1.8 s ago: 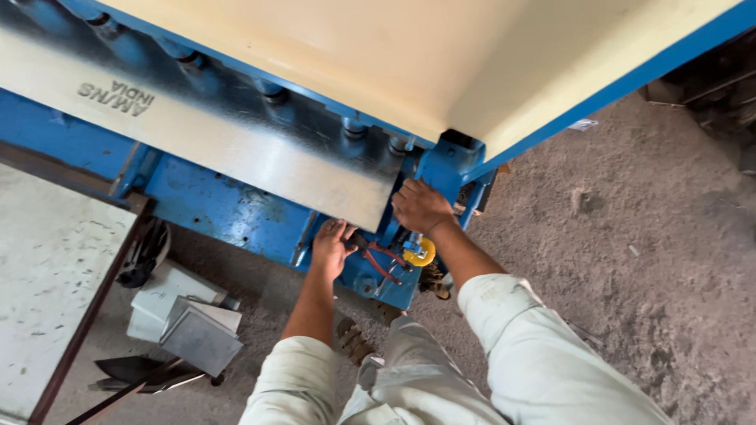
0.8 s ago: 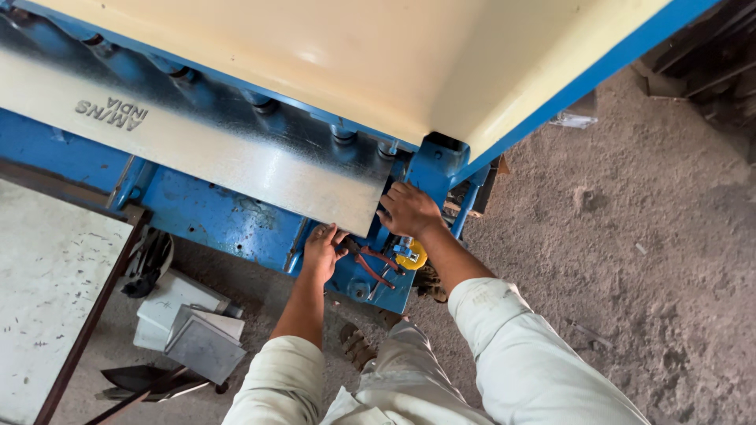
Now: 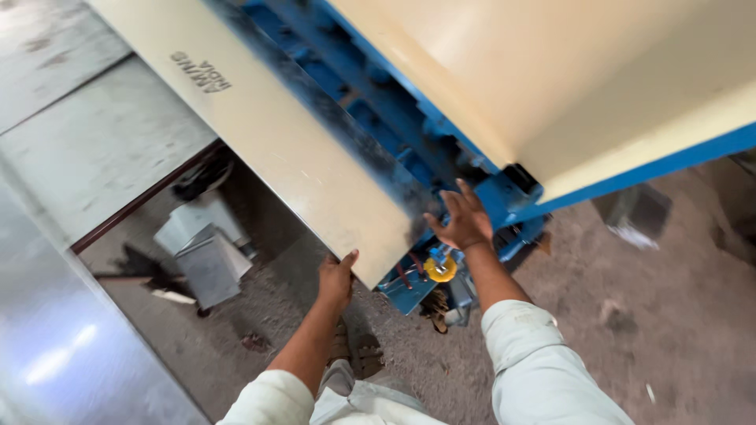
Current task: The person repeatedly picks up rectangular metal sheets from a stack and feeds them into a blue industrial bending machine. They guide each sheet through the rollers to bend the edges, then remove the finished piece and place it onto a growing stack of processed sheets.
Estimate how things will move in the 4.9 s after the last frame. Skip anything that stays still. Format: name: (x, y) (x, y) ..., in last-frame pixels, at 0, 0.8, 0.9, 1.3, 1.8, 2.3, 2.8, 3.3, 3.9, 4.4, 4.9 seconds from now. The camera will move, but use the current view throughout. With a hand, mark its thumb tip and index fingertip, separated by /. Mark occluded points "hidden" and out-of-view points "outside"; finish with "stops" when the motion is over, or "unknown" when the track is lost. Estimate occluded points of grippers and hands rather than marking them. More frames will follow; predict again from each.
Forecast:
long metal sheet stamped AM/NS INDIA: (278, 130) outside outside outside outside outside outside outside outside stops
long plain galvanized metal sheet: hidden outside outside outside outside outside outside outside outside (84, 213) (7, 252)
left hand: (356, 250)/(353, 248) outside outside outside outside outside outside outside outside outside outside
right hand: (428, 215)/(443, 193) (221, 303)/(225, 316) (174, 332)/(183, 352) outside outside outside outside outside outside (177, 336)/(185, 324) (182, 333)/(191, 326)

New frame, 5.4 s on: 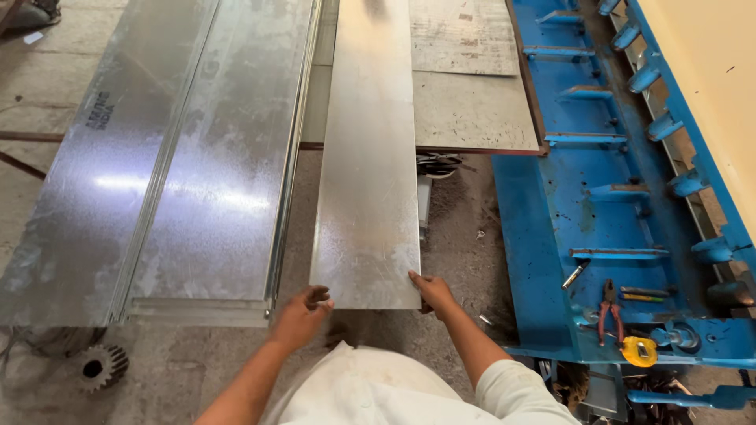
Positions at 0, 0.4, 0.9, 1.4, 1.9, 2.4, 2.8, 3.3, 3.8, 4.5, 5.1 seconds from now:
long plain galvanized metal sheet: (370, 153) (369, 161) (396, 169) (464, 151) (544, 157) (584, 153) (581, 156) (600, 161) (608, 169) (590, 141) (578, 153)
left hand: (330, 302)/(322, 290) (343, 283)/(318, 272) (365, 296)/(356, 290) (444, 285)/(442, 282) (535, 285)/(535, 283) (551, 286)/(549, 288) (559, 285)/(553, 285) (567, 281)/(565, 280) (571, 275)/(561, 273) (562, 280)/(555, 284) (564, 277)/(560, 282)
right hand: (411, 273)/(413, 287) (430, 275)/(433, 295) (466, 291)/(473, 309) (542, 273)/(547, 289) (628, 325)/(635, 322) (620, 302)/(623, 301) (615, 302)/(618, 301) (616, 303)/(620, 301) (627, 302)/(628, 303) (617, 307)/(620, 303) (620, 306)/(624, 302)

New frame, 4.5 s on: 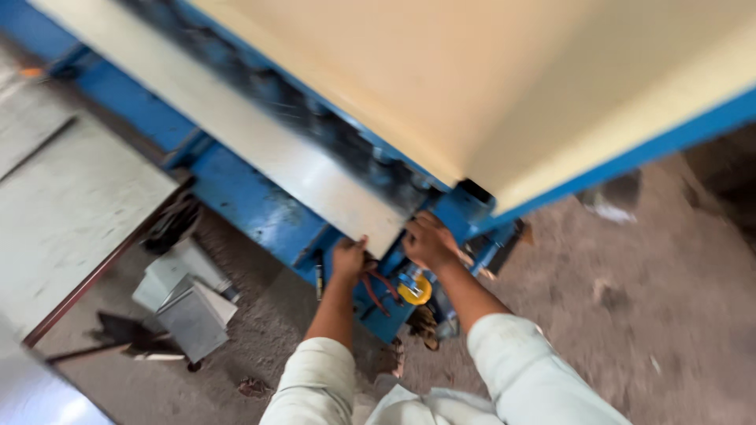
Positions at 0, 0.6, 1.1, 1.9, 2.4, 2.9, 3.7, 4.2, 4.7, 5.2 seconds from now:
long plain galvanized metal sheet: (254, 124) (260, 141) (266, 123) (265, 138) (271, 134) (272, 136) (230, 216) (11, 389) outside outside
left hand: (366, 235)/(365, 241) (364, 234)/(366, 236) (364, 242)/(368, 243) (366, 239)/(367, 243) (364, 242)/(365, 242) (365, 243)/(365, 243) (301, 299)/(299, 289) outside outside outside
right hand: (407, 236)/(408, 229) (410, 231)/(411, 222) (412, 240)/(412, 231) (414, 228)/(416, 222) (415, 228)/(416, 222) (415, 227)/(416, 219) (404, 213)/(411, 197) (294, 291)/(293, 284) (196, 380)/(196, 370) (180, 400)/(183, 387)

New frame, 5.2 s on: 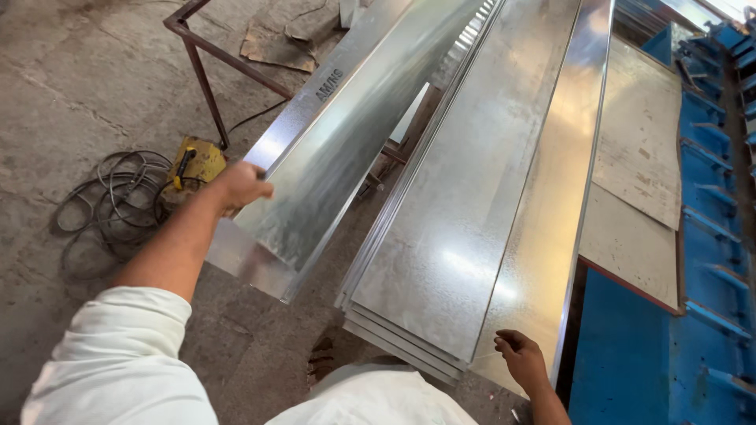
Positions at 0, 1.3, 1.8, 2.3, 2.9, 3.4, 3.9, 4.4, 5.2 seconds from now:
long plain galvanized metal sheet: (343, 136) (306, 175) (301, 173) (301, 173) (301, 173) hidden hidden hidden hidden
long galvanized metal sheet with smudged corner: (555, 207) (555, 207) (506, 236) (504, 244) (502, 281) (566, 268) (611, 255) (665, 252) (683, 291)
left hand: (269, 191)/(268, 184) (247, 215)/(210, 203) (372, 262)/(372, 258) (441, 334)/(417, 318) (435, 352)/(425, 345) (500, 377)/(485, 358) (548, 375)/(543, 353) (648, 392)/(626, 372) (568, 359)/(547, 356)
right hand: (498, 338)/(497, 332) (500, 382)/(500, 374) (505, 381)/(509, 375) (504, 371)/(501, 367) (527, 383)/(529, 383) (537, 371)/(566, 360) (535, 340)/(567, 325) (611, 355)/(617, 327) (739, 381)/(750, 356)

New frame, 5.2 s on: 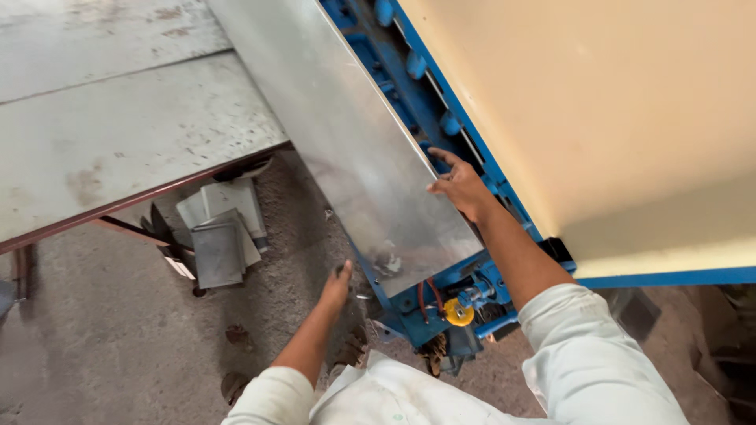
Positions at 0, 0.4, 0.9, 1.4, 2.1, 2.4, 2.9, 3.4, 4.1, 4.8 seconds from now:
long galvanized metal sheet with smudged corner: (348, 142) (328, 137) (367, 116) (398, 115) (412, 139) (424, 142) (429, 148) (424, 147) (418, 133) (415, 133)
left hand: (349, 262)/(345, 265) (347, 258)/(348, 255) (405, 261)/(401, 254) (421, 241)/(418, 233) (432, 233)/(426, 243) (435, 223)/(430, 236) (441, 228)/(438, 242) (435, 230)/(432, 241) (435, 238)/(429, 240) (435, 239)/(427, 240)
right hand: (428, 191)/(427, 154) (428, 200)/(439, 175) (480, 260)/(484, 249) (476, 258)/(481, 254) (476, 257)/(485, 248) (480, 255)/(489, 251) (479, 257)/(489, 255) (477, 255)/(488, 253) (471, 253)/(484, 252) (477, 249)/(482, 250)

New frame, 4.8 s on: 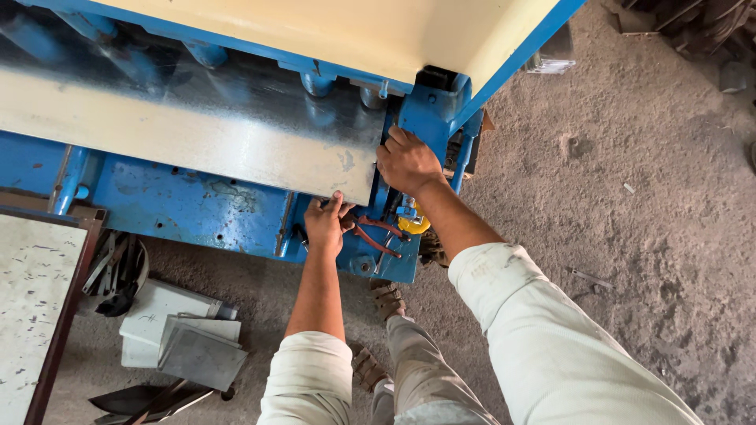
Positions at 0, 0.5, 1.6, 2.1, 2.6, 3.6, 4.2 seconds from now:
long galvanized metal sheet with smudged corner: (195, 116) (182, 112) (209, 115) (184, 120) (185, 120) (179, 123) (130, 145)
left hand: (338, 190)/(335, 195) (337, 190)/(333, 194) (351, 187)/(346, 195) (351, 198)/(341, 204) (346, 198)/(339, 208) (341, 203)/(339, 211) (333, 220)/(331, 220)
right hand: (380, 160)/(386, 155) (378, 159)/(384, 155) (387, 161)/(395, 150) (384, 167)/(396, 160) (383, 167)/(394, 159) (383, 174)/(389, 161) (385, 180)/(386, 156)

